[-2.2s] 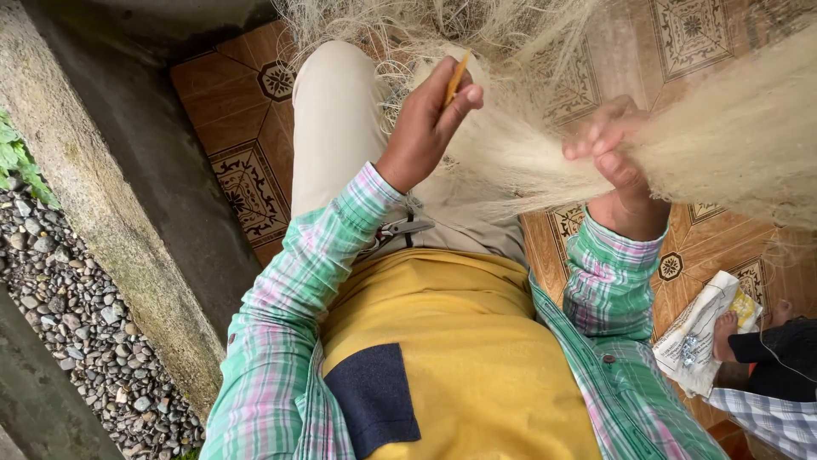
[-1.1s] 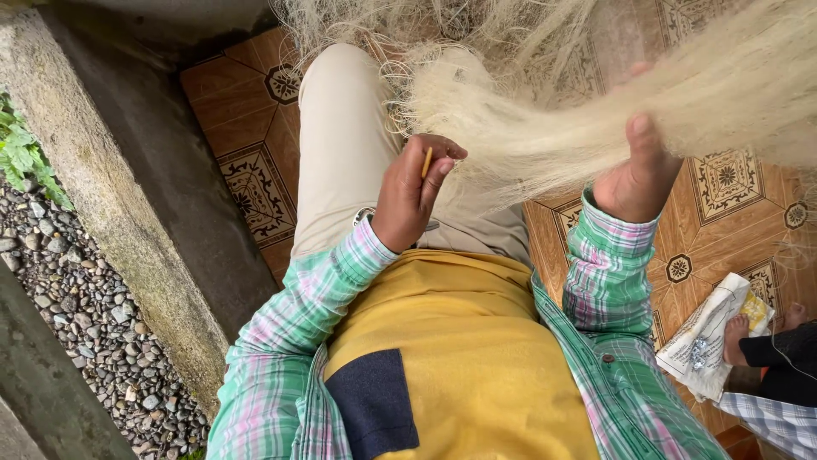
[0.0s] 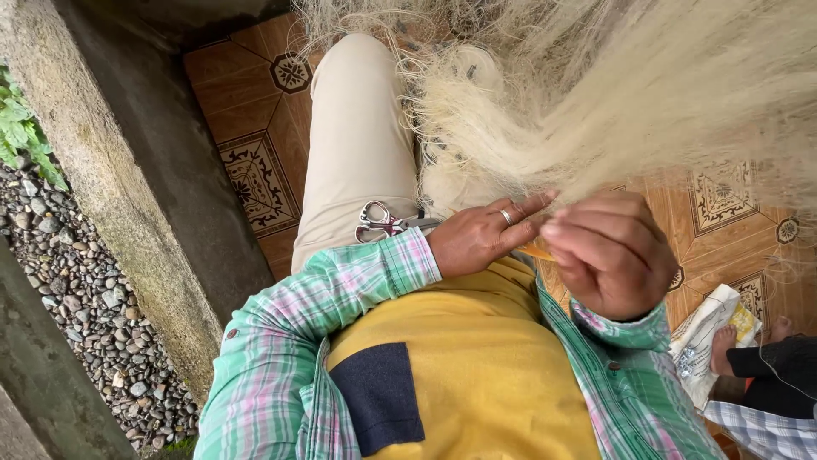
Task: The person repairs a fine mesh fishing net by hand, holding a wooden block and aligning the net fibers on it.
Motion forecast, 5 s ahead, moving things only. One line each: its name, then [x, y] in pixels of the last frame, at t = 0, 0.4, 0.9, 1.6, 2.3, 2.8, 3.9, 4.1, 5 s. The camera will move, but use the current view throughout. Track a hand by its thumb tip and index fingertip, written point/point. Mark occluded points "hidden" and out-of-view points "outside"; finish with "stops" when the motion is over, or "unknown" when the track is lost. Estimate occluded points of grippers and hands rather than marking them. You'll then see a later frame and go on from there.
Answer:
cream fine mesh fishing net: [581, 121] [581, 109] [583, 149] [591, 146] [588, 141] [593, 133] [583, 128] [582, 130] [587, 113]
orange netting needle: [526, 249] [527, 246] [462, 119] [471, 58] [417, 54] [483, 137] [535, 220] [504, 177] [555, 176]
left hand: [518, 233]/[550, 217] [511, 227]/[537, 213] [477, 117]/[487, 91] [491, 74]/[481, 43] [439, 54]/[436, 61] [481, 140]/[505, 108] [516, 203]/[559, 178] [493, 165]/[526, 149] [532, 170]/[576, 135]
right hand: [558, 251]/[551, 232] [511, 161]/[535, 114] [546, 175]/[571, 187] [543, 161]/[574, 114] [571, 148]/[603, 172] [570, 141]/[603, 144] [642, 148]/[629, 149] [643, 140]/[633, 143] [636, 130]/[615, 93]

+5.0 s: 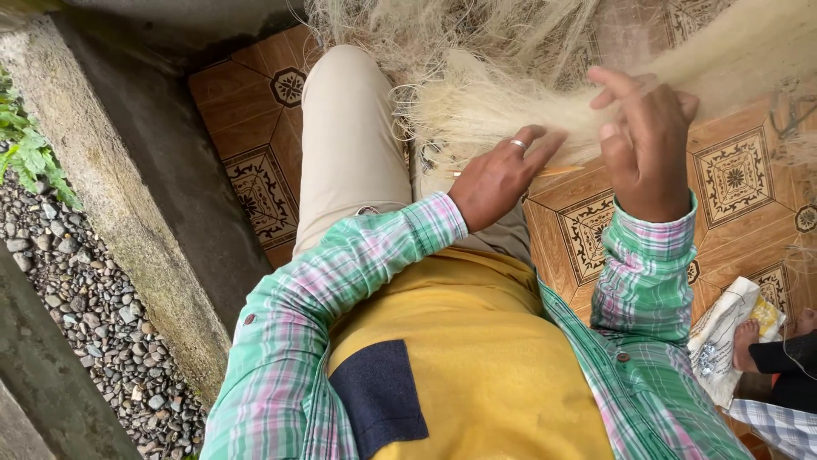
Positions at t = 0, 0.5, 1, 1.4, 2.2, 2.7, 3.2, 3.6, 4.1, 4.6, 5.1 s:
orange netting needle: [544, 172] [548, 177] [502, 125] [551, 173] [455, 49] [404, 45] [417, 52] [400, 49] [432, 68] [529, 175] [516, 51]
left hand: [521, 168]/[561, 131] [530, 172]/[566, 137] [493, 132]/[507, 73] [531, 170]/[563, 132] [477, 42]/[478, 50] [425, 29]/[417, 57] [442, 38]/[429, 62] [424, 31]/[411, 61] [459, 61]/[454, 68] [515, 159]/[547, 140] [550, 84]/[529, 26]
right hand: [612, 122]/[591, 86] [625, 110]/[629, 97] [648, 112]/[622, 123] [583, 95]/[580, 95] [608, 105]/[601, 108] [633, 118]/[619, 124] [624, 106]/[613, 131] [608, 101]/[629, 137] [623, 111]/[621, 139] [561, 134]/[569, 121] [605, 135]/[595, 140]

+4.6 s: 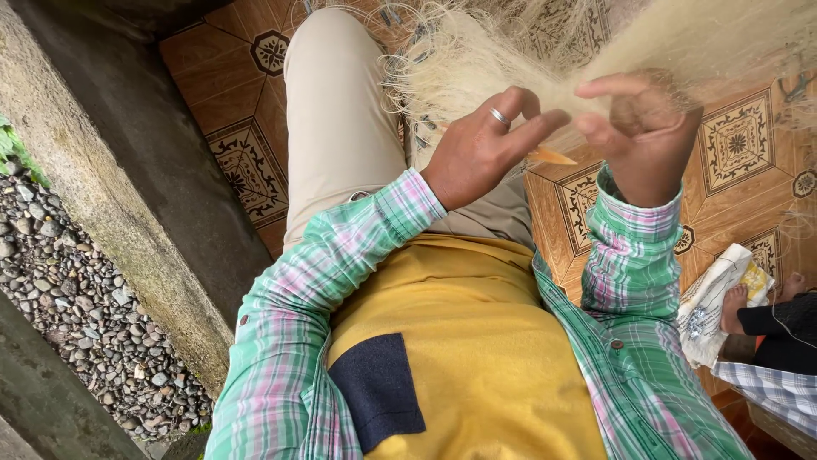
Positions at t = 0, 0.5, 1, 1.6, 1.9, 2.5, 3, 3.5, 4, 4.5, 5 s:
cream fine mesh fishing net: [568, 77] [588, 78] [586, 77] [571, 63] [577, 50] [599, 34] [575, 28] [583, 21] [565, 23] [522, 37] [525, 25]
orange netting needle: [536, 156] [525, 13] [409, 30] [374, 64] [398, 80] [395, 108] [381, 113] [387, 120] [372, 117] [387, 120] [427, 143]
left hand: [521, 137]/[558, 117] [564, 51]/outside [443, 18]/[439, 34] [403, 54]/[402, 68] [429, 74]/[422, 88] [427, 99]/[416, 110] [411, 103]/[404, 114] [417, 114]/[410, 123] [403, 110]/[396, 117] [414, 115]/[406, 125] [449, 144]/[436, 148]
right hand: [576, 111]/[583, 95] [623, 111]/[612, 117] [671, 69]/[665, 89] [654, 66]/[696, 22] [655, 82]/[720, 18] [644, 99]/[647, 66] [658, 137]/[716, 92] [538, 48]/[659, 23] [589, 95]/[661, 68] [578, 162]/[627, 139] [557, 119]/[561, 60]

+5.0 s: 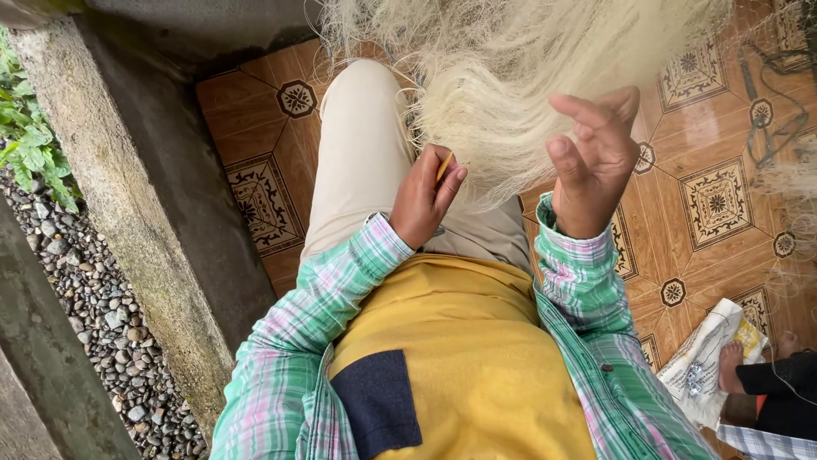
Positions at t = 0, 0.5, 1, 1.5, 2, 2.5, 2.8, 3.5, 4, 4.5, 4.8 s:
cream fine mesh fishing net: [530, 70] [534, 80] [547, 90] [550, 64] [550, 63] [544, 50] [547, 50] [558, 55] [553, 53] [558, 57] [549, 57]
orange netting needle: [443, 167] [457, 176] [404, 147] [468, 135] [449, 139] [477, 167] [475, 162] [447, 160] [442, 154] [434, 176] [462, 164]
left hand: [462, 169]/[450, 172] [472, 179]/[460, 178] [438, 135]/[433, 126] [530, 129]/[538, 101] [504, 126]/[491, 129] [529, 151]/[514, 148] [533, 147]/[528, 143] [499, 144]/[492, 150] [487, 136]/[474, 141] [475, 158]/[464, 162] [502, 148]/[488, 149]
right hand: [555, 140]/[557, 99] [520, 131]/[530, 123] [568, 155]/[569, 157] [519, 155]/[523, 154] [523, 155]/[520, 145] [533, 151]/[524, 137] [551, 146]/[538, 146] [543, 146]/[527, 145] [535, 159]/[523, 157] [545, 157]/[516, 175] [525, 153]/[512, 163]

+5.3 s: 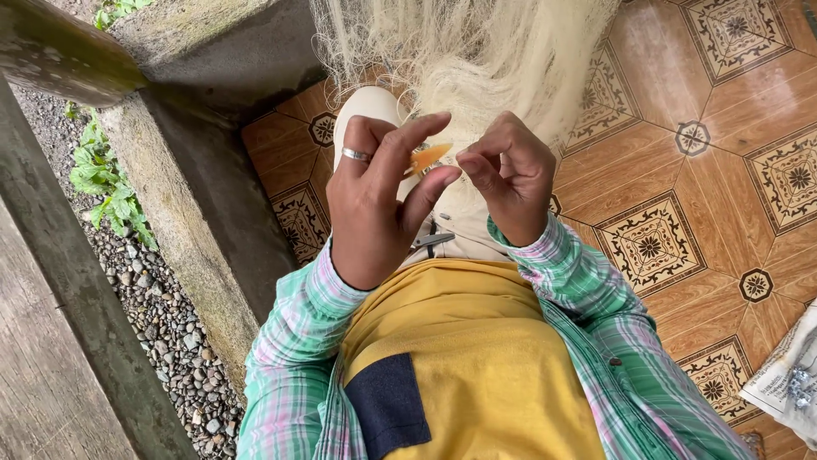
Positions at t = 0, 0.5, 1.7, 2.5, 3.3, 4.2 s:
cream fine mesh fishing net: [488, 61] [482, 63] [459, 63] [465, 65] [463, 61] [450, 66]
orange netting needle: [421, 160] [401, 132] [345, 198] [335, 180] [470, 176] [486, 279]
left hand: [456, 168]/[439, 113] [440, 132]/[433, 139] [366, 168]/[379, 144] [368, 134]/[371, 147] [505, 224]/[525, 209] [486, 325]/[516, 326]
right hand: [462, 154]/[462, 157] [462, 148]/[476, 154] [418, 137]/[452, 151] [409, 144]/[436, 154] [449, 141]/[431, 162] [414, 158]/[418, 145]

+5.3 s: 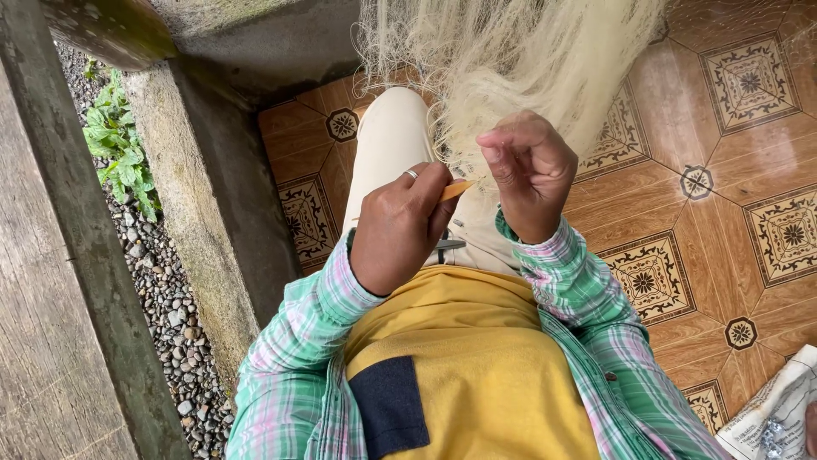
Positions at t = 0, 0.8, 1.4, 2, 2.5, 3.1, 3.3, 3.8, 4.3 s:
cream fine mesh fishing net: [511, 66] [512, 64] [502, 67] [502, 63] [495, 62] [492, 65] [491, 67] [489, 59] [492, 56]
orange netting needle: [446, 193] [446, 201] [453, 212] [406, 194] [403, 174] [427, 124] [424, 110] [427, 117] [418, 123]
left hand: [461, 184]/[445, 193] [457, 193]/[444, 201] [459, 209]/[450, 214] [454, 170]/[441, 132] [467, 148]/[455, 106] [460, 114]/[467, 114] [472, 111]/[467, 114] [471, 127]/[461, 142] [462, 123]/[466, 135]
right hand: [487, 141]/[482, 141] [493, 138]/[480, 135] [484, 129]/[473, 127] [492, 122]/[480, 122] [494, 127]/[487, 128] [497, 126]/[489, 128] [498, 124]/[489, 126] [499, 110]/[488, 105] [484, 116]/[540, 66]

